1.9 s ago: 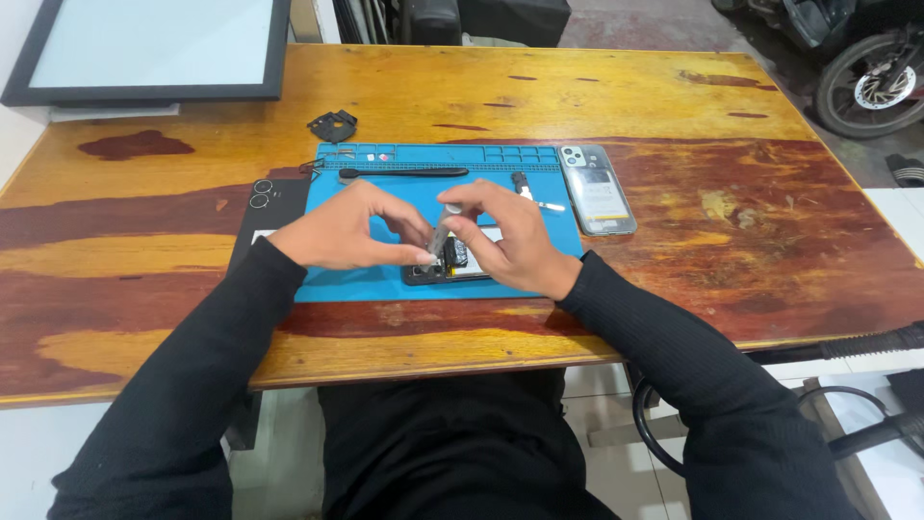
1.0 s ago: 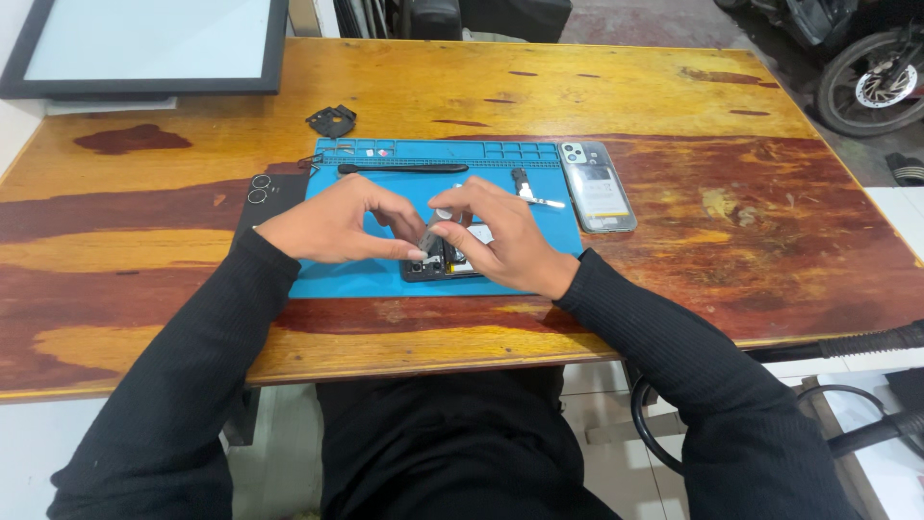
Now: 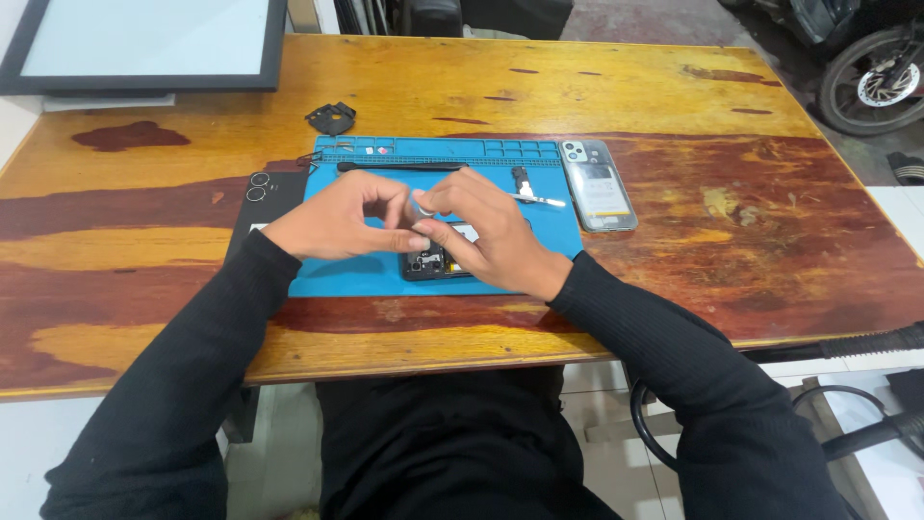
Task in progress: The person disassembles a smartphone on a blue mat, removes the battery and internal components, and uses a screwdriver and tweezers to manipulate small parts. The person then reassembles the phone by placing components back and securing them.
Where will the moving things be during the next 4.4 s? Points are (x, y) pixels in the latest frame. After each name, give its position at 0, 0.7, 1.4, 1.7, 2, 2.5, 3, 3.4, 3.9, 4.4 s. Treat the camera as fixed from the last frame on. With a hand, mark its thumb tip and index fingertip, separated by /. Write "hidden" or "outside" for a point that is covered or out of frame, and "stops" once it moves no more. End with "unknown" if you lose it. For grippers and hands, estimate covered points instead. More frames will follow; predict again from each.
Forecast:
gray precision screwdriver: (420, 214) (424, 212) (425, 215) (426, 215) (425, 215) (413, 200) (402, 208) stops
left hand: (422, 247)/(383, 236) (417, 243)/(405, 242) (413, 245)/(419, 229) (415, 243)/(421, 225) (416, 244)/(423, 226) (415, 234)/(432, 217) (397, 228)/(404, 200) (405, 230)/(420, 183) (411, 228)/(407, 187) (406, 242)/(403, 213)
right hand: (421, 227)/(423, 203) (421, 225)/(428, 203) (423, 217)/(430, 192) (424, 216)/(429, 193) (422, 216)/(426, 191) (410, 197)/(415, 188) (393, 212)/(399, 199) (399, 212)/(405, 199) (403, 207)/(407, 194) (403, 205)/(412, 194)

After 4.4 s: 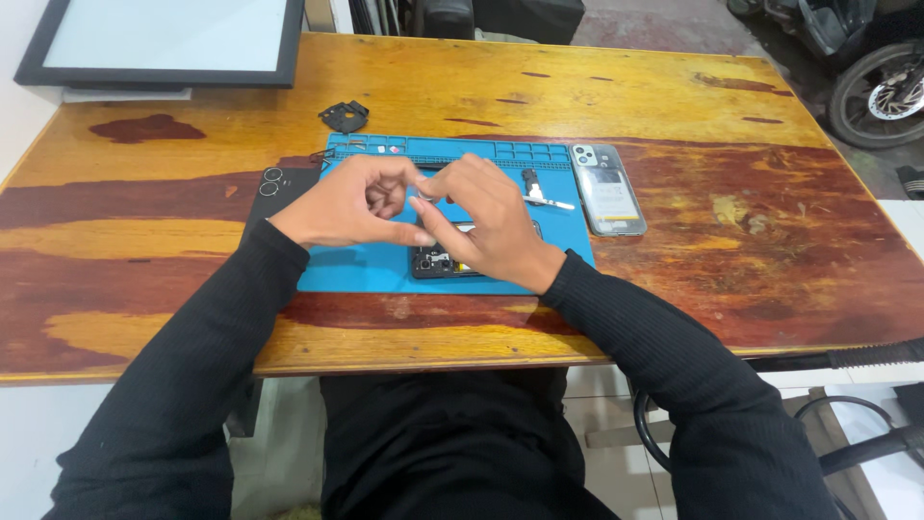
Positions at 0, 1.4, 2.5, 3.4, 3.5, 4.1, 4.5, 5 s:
gray precision screwdriver: (422, 207) (423, 203) (422, 203) (425, 204) (425, 204) (456, 194) (456, 195) (453, 201)
left hand: (418, 241)/(416, 214) (422, 226)/(416, 213) (423, 194)/(385, 207) (426, 188)/(403, 195) (426, 189)/(417, 186) (449, 221)/(452, 207) (451, 220)/(452, 214) (445, 200)/(427, 210)
right hand: (417, 205)/(427, 194) (426, 190)/(426, 171) (427, 191)/(425, 171) (432, 189)/(431, 169) (434, 188)/(432, 170) (458, 169)/(462, 153) (456, 172)/(459, 156) (450, 174)/(460, 162)

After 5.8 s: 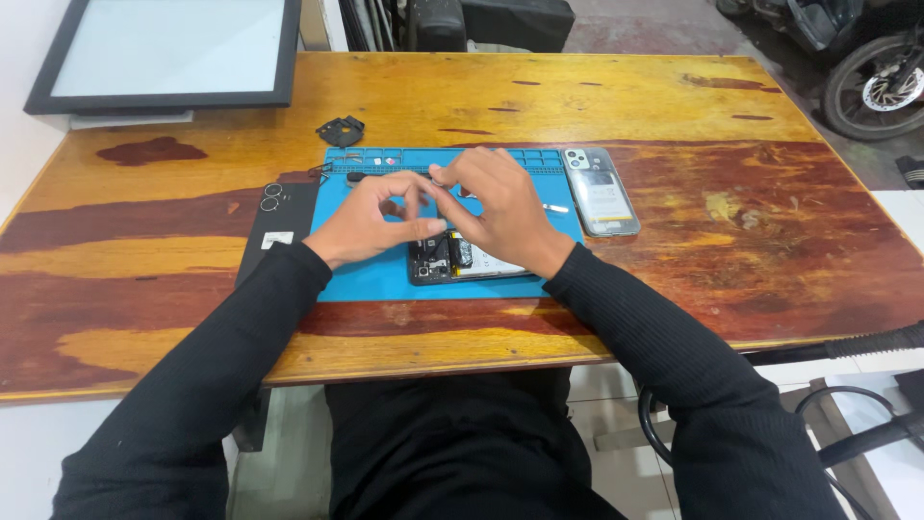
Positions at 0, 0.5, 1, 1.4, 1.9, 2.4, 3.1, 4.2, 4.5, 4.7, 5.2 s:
gray precision screwdriver: (440, 208) (445, 209) (445, 206) (446, 206) (446, 204) (448, 207) (569, 120) (572, 172) (573, 185) (572, 189) (582, 215)
left hand: (437, 230)/(411, 221) (440, 239)/(425, 214) (438, 238)/(437, 192) (436, 245)/(439, 185) (434, 241)/(443, 173) (425, 239)/(437, 173) (438, 270)/(448, 223) (441, 291)/(448, 236) stops
right hand: (434, 193)/(440, 181) (439, 186)/(446, 174) (438, 185)/(449, 173) (441, 181)/(450, 172) (441, 186)/(450, 174) (441, 186)/(450, 175) (584, 70)/(587, 75) (561, 132)/(566, 131) (554, 149)/(559, 146) (547, 156)/(552, 151) (523, 184)/(537, 178)

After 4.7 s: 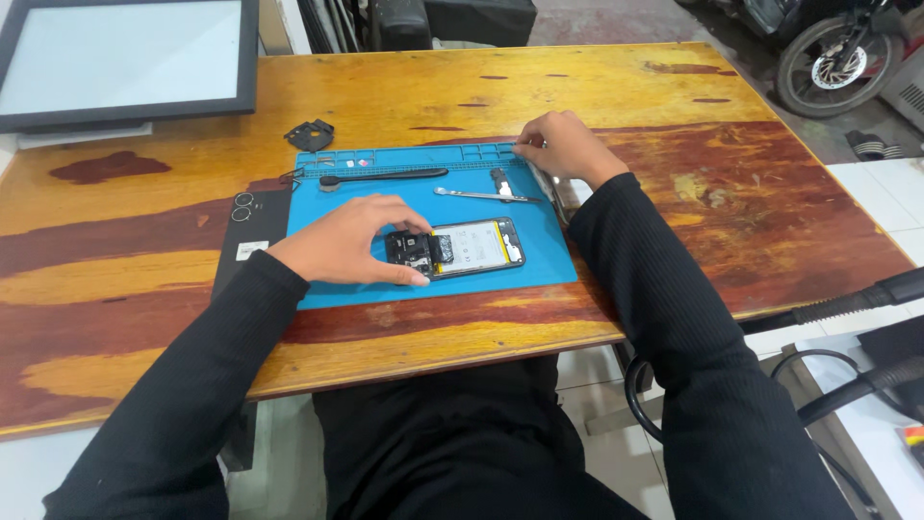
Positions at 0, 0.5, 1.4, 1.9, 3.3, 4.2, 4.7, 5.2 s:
opened smartphone with exposed battery: (455, 250) (454, 250) (428, 257) (431, 257) (425, 259) stops
small black and silver speaker module: (501, 182) (502, 177) (496, 175) hidden (470, 219) (470, 210) (486, 241) (481, 182)
right hand: (518, 151)/(522, 146) (496, 180)/(510, 173) (488, 183)/(491, 162) (498, 143)/(495, 140) (468, 198)/(468, 201) (471, 192)/(470, 199) (480, 219)/(482, 224) (482, 162)/(482, 170)

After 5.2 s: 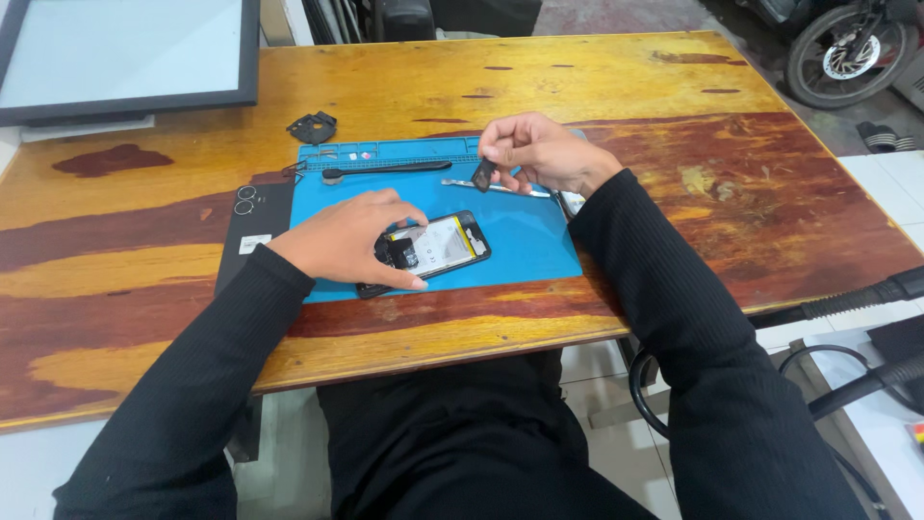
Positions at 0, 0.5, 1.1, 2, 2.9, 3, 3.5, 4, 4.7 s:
opened smartphone with exposed battery: (424, 253) (423, 250) (446, 248) stops
small black and silver speaker module: (484, 173) (472, 204) (425, 217) (401, 211) (391, 214) (400, 224) (391, 220) (395, 232) (398, 224)
left hand: (418, 290)/(419, 228) (384, 309)/(384, 229) (395, 293)/(402, 220) (392, 228)/(392, 208) (365, 188)/(370, 184) (365, 190)/(366, 194) (367, 195)/(368, 191) stops
right hand: (485, 153)/(484, 161) (480, 177)/(481, 185) (442, 197)/(439, 197) (419, 228)/(415, 204) (408, 231)/(405, 212) (412, 234)/(407, 215) (413, 221)/(410, 212) (422, 240)/(417, 237) (422, 232)/(411, 225)

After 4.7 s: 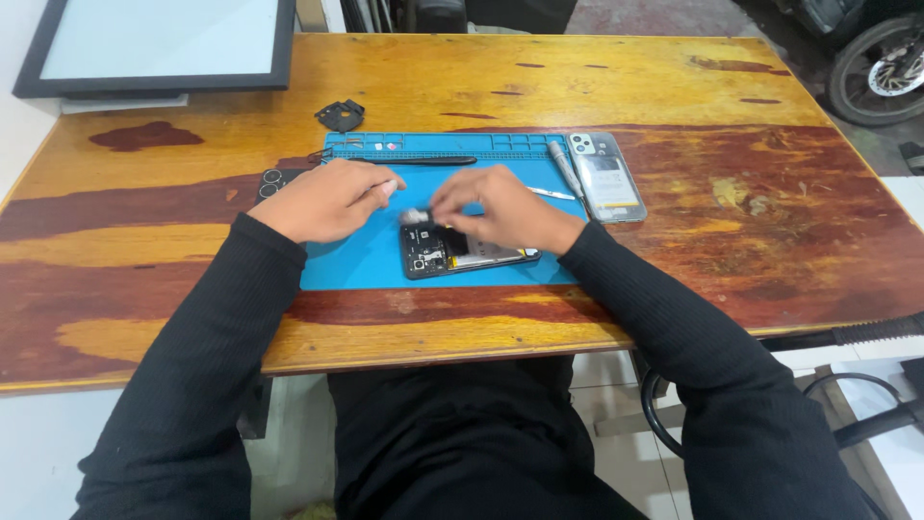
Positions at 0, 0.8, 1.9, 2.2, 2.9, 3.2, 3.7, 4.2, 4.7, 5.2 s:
gray precision screwdriver: (564, 169) (564, 169) (564, 169) (564, 169) (564, 169) (564, 169) (564, 169) (560, 165) (557, 163) (466, 151)
small black and silver speaker module: (422, 217) (433, 198) (433, 191) (432, 189) (420, 217) (418, 223) (430, 203) (434, 190) (404, 194) (408, 199)
left hand: (387, 188)/(394, 185) (411, 215)/(416, 180) (411, 181)/(402, 184) (413, 174)/(399, 186) (400, 158)/(403, 180) (401, 158)/(404, 180) (406, 170)/(410, 184) (417, 194)/(414, 186) (390, 192)/(379, 194) (389, 214)/(386, 189)
right hand: (445, 227)/(435, 219) (451, 185)/(439, 183) (442, 177)/(432, 206) (442, 175)/(433, 205) (432, 224)/(425, 200) (431, 230)/(426, 208) (439, 193)/(447, 196) (471, 157)/(478, 171) (547, 164)/(565, 155) (466, 150)/(470, 149)

